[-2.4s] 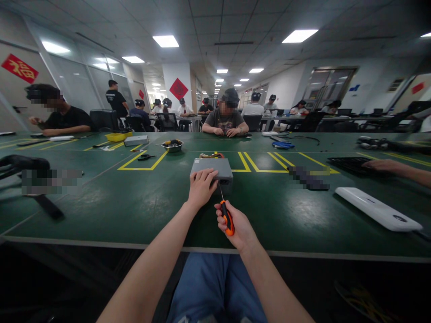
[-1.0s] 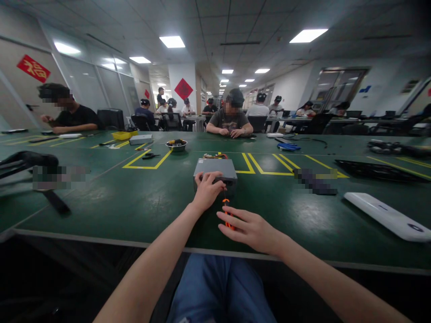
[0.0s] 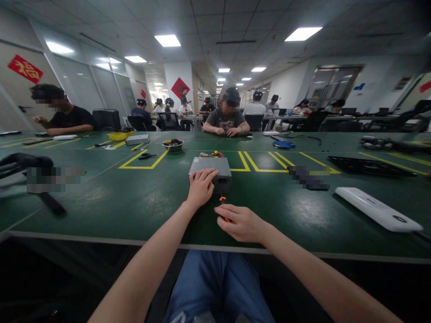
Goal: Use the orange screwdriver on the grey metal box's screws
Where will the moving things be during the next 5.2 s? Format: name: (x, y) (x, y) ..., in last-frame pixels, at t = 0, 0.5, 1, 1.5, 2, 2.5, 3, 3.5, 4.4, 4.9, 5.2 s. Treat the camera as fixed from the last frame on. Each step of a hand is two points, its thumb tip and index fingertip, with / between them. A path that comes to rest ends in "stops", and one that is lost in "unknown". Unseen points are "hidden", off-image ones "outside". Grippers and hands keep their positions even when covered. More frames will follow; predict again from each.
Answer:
right hand: (225, 227)/(215, 227) (219, 234)/(212, 222) (219, 237)/(212, 224) (222, 231)/(215, 216) (222, 231)/(222, 215) (221, 232)/(218, 217) (221, 233)/(217, 219) (223, 229)/(218, 219) (221, 232)/(214, 220) stops

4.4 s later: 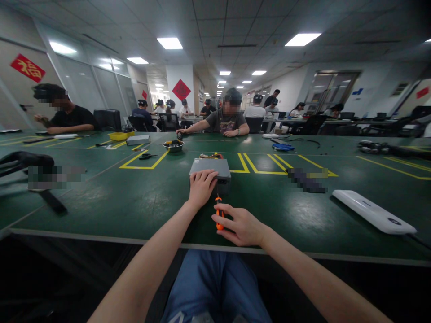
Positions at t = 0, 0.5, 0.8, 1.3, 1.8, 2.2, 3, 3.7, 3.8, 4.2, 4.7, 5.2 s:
orange and black screwdriver: (219, 207) (219, 207) (219, 207) (219, 207) (218, 208) (219, 207) (223, 208) (233, 207) (233, 207) (232, 206) (232, 208) (236, 207)
right hand: (221, 232)/(214, 219) (220, 233)/(215, 221) (220, 234)/(213, 219) (220, 234)/(212, 220) (219, 234)/(211, 219) (219, 236)/(211, 218) (219, 234)/(220, 216) (234, 226)/(227, 215) (234, 226)/(227, 215) (233, 226)/(226, 212) (229, 231)/(227, 213) (232, 228)/(234, 213)

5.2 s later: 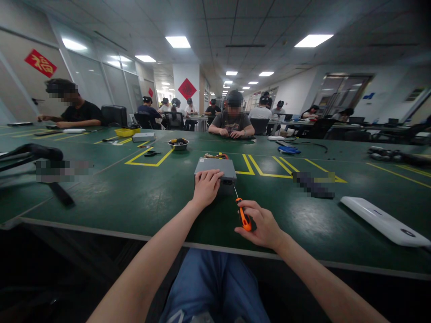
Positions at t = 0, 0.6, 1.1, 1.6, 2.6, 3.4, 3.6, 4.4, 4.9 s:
orange and black screwdriver: (242, 209) (241, 209) (239, 209) (237, 209) (236, 208) (237, 208) (236, 209) (234, 209) (228, 212)
right hand: (237, 230)/(240, 215) (240, 222)/(243, 214) (234, 211)/(241, 209) (238, 207)/(236, 207) (237, 203)/(235, 204) (237, 204)/(234, 204) (236, 202)/(236, 205) (235, 203)/(231, 202) (228, 204)/(223, 207)

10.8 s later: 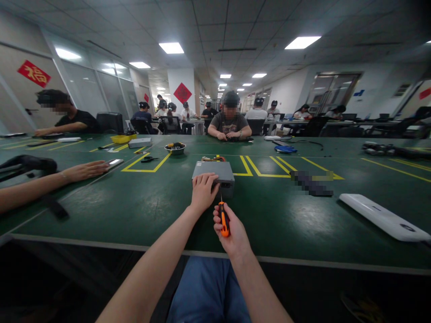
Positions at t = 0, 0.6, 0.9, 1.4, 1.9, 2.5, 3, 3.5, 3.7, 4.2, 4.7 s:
orange and black screwdriver: (223, 213) (223, 213) (223, 213) (224, 213) (223, 214) (224, 214) (226, 215) (236, 215) stops
right hand: (222, 204)/(218, 207) (223, 204)/(218, 206) (223, 206)/(219, 207) (224, 206)/(218, 206) (225, 205)/(219, 206) (224, 204)/(219, 206) (227, 207)/(220, 208) (235, 207)/(229, 208) (236, 207)/(230, 208) (232, 207)/(234, 209) (233, 203)/(234, 208)

